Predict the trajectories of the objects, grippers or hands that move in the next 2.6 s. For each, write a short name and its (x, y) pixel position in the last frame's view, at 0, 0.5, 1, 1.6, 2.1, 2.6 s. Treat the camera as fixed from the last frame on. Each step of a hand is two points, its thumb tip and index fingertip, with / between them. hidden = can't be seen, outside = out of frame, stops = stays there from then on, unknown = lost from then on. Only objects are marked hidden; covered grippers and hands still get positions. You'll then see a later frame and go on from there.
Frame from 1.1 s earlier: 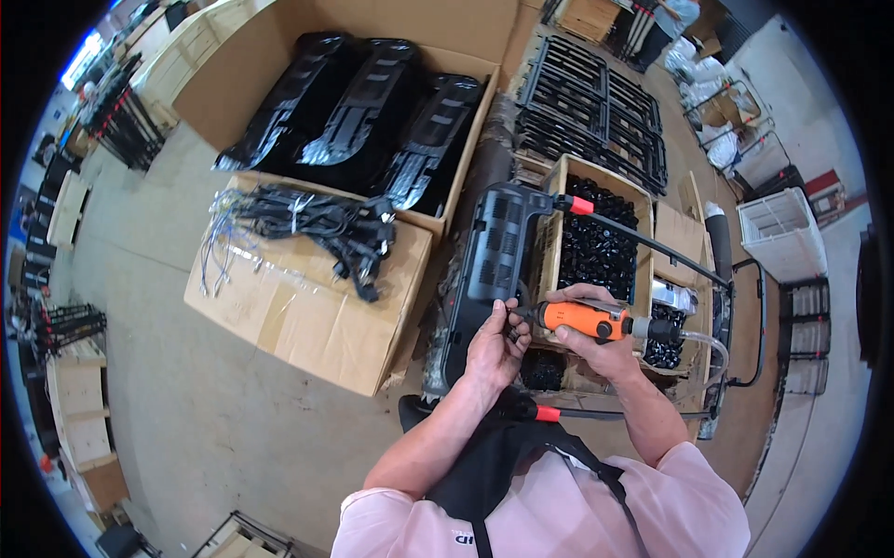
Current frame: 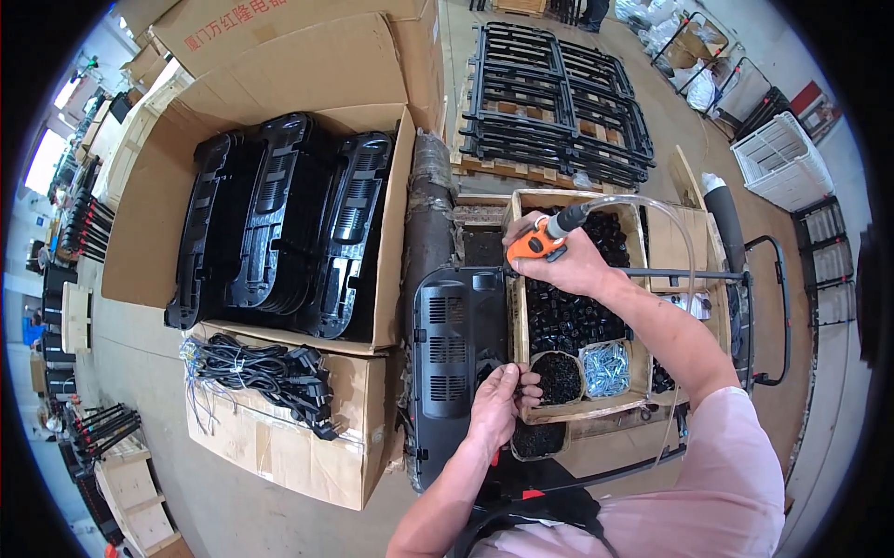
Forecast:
orange pneumatic screwdriver: (541, 239) (536, 243) (554, 262) (529, 240) (489, 236) (490, 235)
left hand: (510, 366)/(524, 370) (494, 319)/(509, 321) (469, 288)/(482, 284) (477, 282)/(495, 274) (493, 318)/(504, 310) (470, 315)/(486, 314)
right hand: (518, 267)/(513, 240) (515, 274)/(509, 249) (522, 289)/(515, 246) (495, 269)/(491, 225) (469, 264)/(461, 238) (469, 264)/(463, 241)

